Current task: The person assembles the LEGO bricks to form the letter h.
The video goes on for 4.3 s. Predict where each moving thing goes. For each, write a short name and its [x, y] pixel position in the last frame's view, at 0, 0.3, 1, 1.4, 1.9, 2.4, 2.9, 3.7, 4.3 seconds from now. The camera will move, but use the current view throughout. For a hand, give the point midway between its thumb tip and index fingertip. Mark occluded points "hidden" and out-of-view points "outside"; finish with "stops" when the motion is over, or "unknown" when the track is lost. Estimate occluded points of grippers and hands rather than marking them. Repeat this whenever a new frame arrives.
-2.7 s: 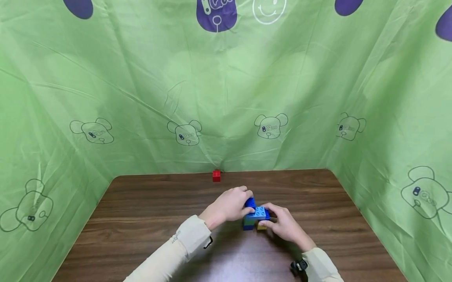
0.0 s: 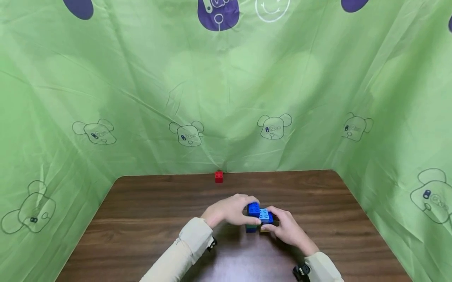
small red LEGO brick: [219, 177] [220, 176] [221, 175] [221, 175] [221, 178] [228, 168] [247, 172] [255, 200] [256, 201]
left hand: [259, 212] [242, 173] [225, 163] [220, 174] [218, 181] [228, 170] [249, 173] [255, 204] [255, 207]

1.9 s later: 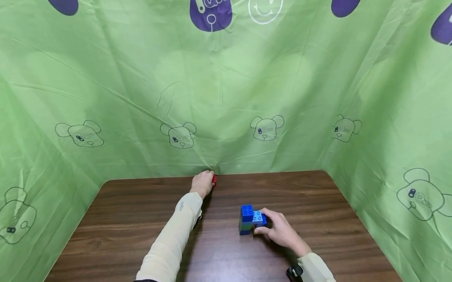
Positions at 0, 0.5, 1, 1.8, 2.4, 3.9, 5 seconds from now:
small red LEGO brick: [214, 180] [221, 170] [240, 174] [248, 202] stops
left hand: [211, 183] [221, 172] [243, 175] [249, 206] [248, 209] [249, 211] [243, 219]

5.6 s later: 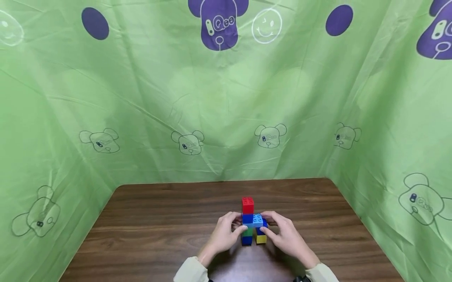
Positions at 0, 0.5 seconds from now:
small dark blue LEGO brick: [247, 219] [233, 208]
small red LEGO brick: [248, 206] [233, 195]
multicolored LEGO arch with light blue top: [254, 229] [241, 225]
left hand: [245, 224] [231, 218]
right hand: [260, 224] [245, 220]

